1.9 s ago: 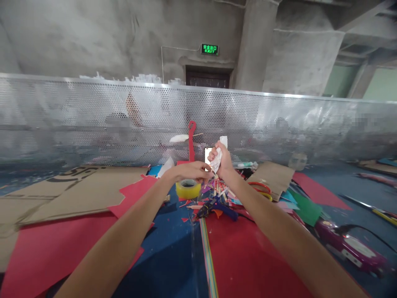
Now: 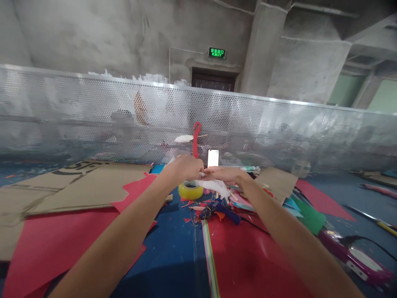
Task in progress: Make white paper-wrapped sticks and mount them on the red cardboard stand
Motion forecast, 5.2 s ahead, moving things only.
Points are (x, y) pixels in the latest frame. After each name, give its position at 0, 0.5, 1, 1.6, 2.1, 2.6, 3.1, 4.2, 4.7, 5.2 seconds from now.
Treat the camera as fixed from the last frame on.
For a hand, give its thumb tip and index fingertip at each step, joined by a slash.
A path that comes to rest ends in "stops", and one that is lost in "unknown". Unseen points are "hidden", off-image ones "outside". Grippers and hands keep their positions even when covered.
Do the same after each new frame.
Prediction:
white paper-wrapped wooden stick: (211, 184) (214, 171) (215, 163) (213, 164) (213, 170) (211, 170) (213, 167) (211, 170) (212, 167) (207, 161)
left hand: (200, 177)/(196, 176) (196, 182)/(197, 179) (202, 177)/(202, 178) (200, 171)/(199, 173) (201, 167)/(201, 169) (205, 172)/(215, 161) (204, 169)/(215, 150) (202, 166)/(203, 165) (195, 169)/(194, 169) (199, 163)/(197, 164)
right hand: (202, 179)/(199, 179) (210, 168)/(210, 168) (210, 161)/(210, 163) (208, 155)/(209, 160) (204, 167)/(206, 167) (206, 158)/(204, 169) (207, 157)/(207, 166) (208, 158)/(205, 164) (209, 155)/(208, 166) (195, 167)/(201, 160)

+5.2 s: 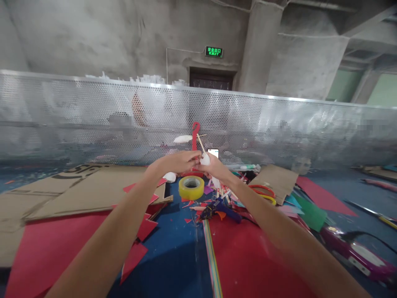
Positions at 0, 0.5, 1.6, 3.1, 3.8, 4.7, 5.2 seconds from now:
white paper-wrapped wooden stick: (206, 161) (204, 162) (212, 157) (211, 159) (213, 160) stops
left hand: (198, 163)/(197, 164) (195, 165)/(199, 164) (198, 160)/(196, 149) (189, 144)/(188, 144) (210, 156)/(205, 156) (209, 153)/(204, 153) (211, 157)/(208, 156)
right hand: (194, 167)/(201, 161) (193, 169)/(198, 163) (201, 155)/(206, 156) (210, 143)/(205, 154) (214, 142)/(205, 157) stops

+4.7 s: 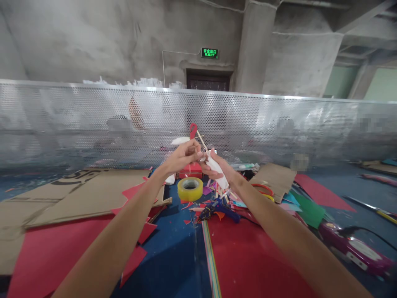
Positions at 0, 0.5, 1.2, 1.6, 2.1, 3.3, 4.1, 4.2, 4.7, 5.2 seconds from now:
white paper-wrapped wooden stick: (212, 163) (211, 161) (209, 162) (210, 162) (210, 162) (209, 166) (201, 159) stops
left hand: (205, 154)/(200, 155) (207, 158)/(204, 157) (208, 156)/(204, 157) (207, 157)/(202, 156) (206, 156)/(203, 155) (206, 155)/(204, 158) (197, 150)/(193, 156) (198, 150)/(193, 157) (203, 150)/(198, 154) (202, 151)/(198, 155)
right hand: (209, 146)/(203, 161) (211, 144)/(204, 158) (203, 149)/(203, 158) (205, 146)/(204, 161) (207, 145)/(202, 161) (206, 151)/(201, 163) (197, 164)/(196, 159) (197, 165)/(197, 160) (201, 161)/(202, 163) (203, 156)/(203, 163)

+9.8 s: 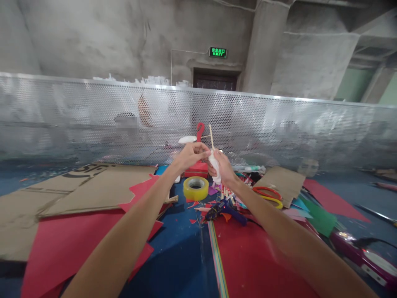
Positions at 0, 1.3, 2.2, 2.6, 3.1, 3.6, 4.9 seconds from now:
right hand: (213, 150)/(212, 158) (207, 155)/(205, 157) (211, 153)/(211, 157) (215, 151)/(215, 156) (215, 149)/(215, 154) (214, 149)/(212, 152) (211, 158)/(210, 157)

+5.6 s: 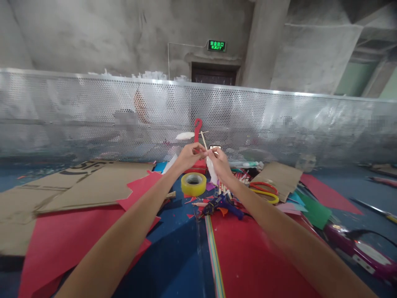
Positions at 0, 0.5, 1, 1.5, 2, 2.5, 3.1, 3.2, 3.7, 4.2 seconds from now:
left hand: (209, 153)/(205, 154) (206, 154)/(201, 155) (211, 158)/(208, 157) (209, 156)/(206, 154) (211, 157)/(208, 151) (211, 156)/(208, 154) (209, 154)/(204, 150) (209, 152)/(207, 149) (215, 168)/(212, 169) (211, 167)/(208, 164)
right hand: (208, 150)/(210, 154) (203, 155)/(206, 155) (212, 148)/(213, 152) (209, 148)/(211, 149) (209, 148)/(208, 151) (213, 146)/(211, 149) (216, 146)/(215, 149) (215, 145)/(216, 149) (206, 154)/(207, 150) (206, 157)/(209, 153)

